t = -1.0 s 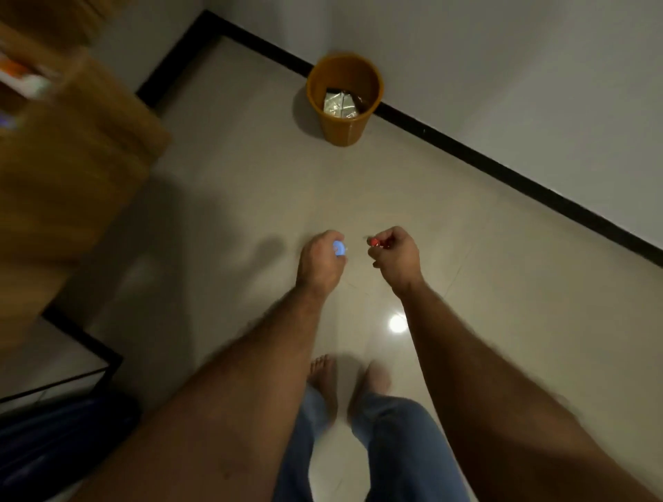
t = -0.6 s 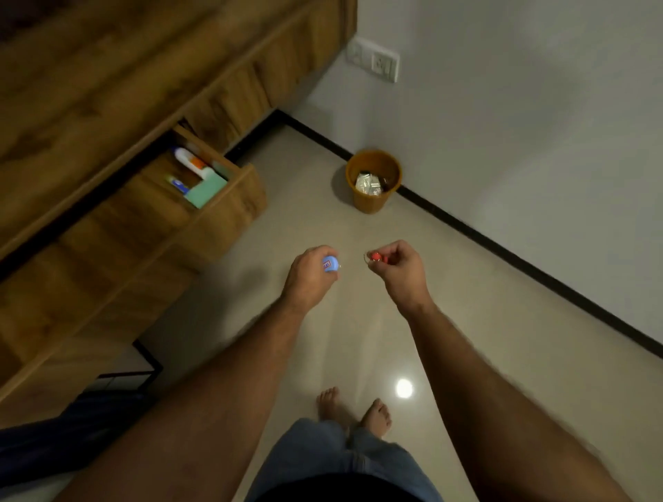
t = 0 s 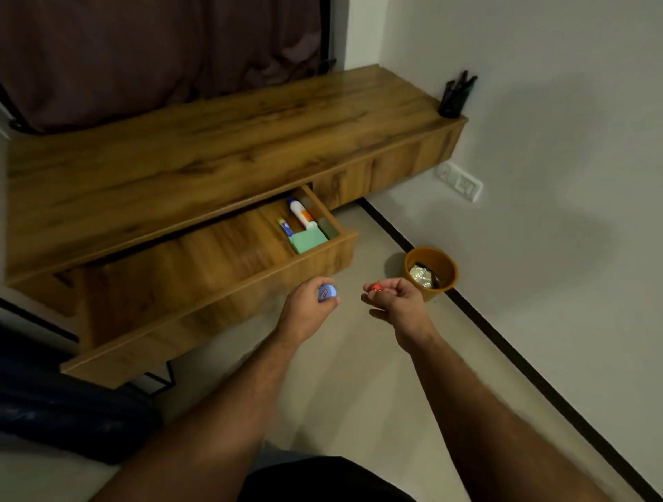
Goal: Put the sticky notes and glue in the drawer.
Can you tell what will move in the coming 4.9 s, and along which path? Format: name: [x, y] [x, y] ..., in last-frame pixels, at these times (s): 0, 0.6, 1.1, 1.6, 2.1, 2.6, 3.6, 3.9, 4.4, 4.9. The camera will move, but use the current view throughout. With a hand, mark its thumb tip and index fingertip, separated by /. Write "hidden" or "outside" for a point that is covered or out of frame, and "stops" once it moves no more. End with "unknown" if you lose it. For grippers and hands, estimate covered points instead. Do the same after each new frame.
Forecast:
small round blue container: [326, 293] [221, 228] [234, 237] [249, 241] [246, 240] [232, 234] [232, 234] [232, 234] hidden hidden
small red keychain: [376, 288] [280, 231] [277, 241] [279, 251] [281, 261] [281, 261] hidden hidden hidden hidden
wooden desk drawer: [207, 274] [207, 274] [207, 274] [207, 274] [207, 274] [207, 274] [218, 261] [212, 242] [205, 229] [206, 227]
left hand: [340, 301]/[334, 284] [255, 254]/[245, 239] [245, 264]/[237, 258] [256, 268]/[248, 265] [260, 273]/[255, 267] [254, 270]/[249, 265] [226, 278]/[214, 234] [211, 250]/[195, 207] [196, 228]/[193, 195] [194, 225]/[195, 194]
right hand: [369, 295]/[376, 286] [276, 236]/[279, 231] [278, 247]/[273, 244] [277, 255]/[276, 256] [284, 240]/[287, 241] [278, 241]/[279, 240] [251, 260]/[231, 224] [231, 226]/[216, 198] [225, 213]/[207, 186] [228, 217]/[211, 191]

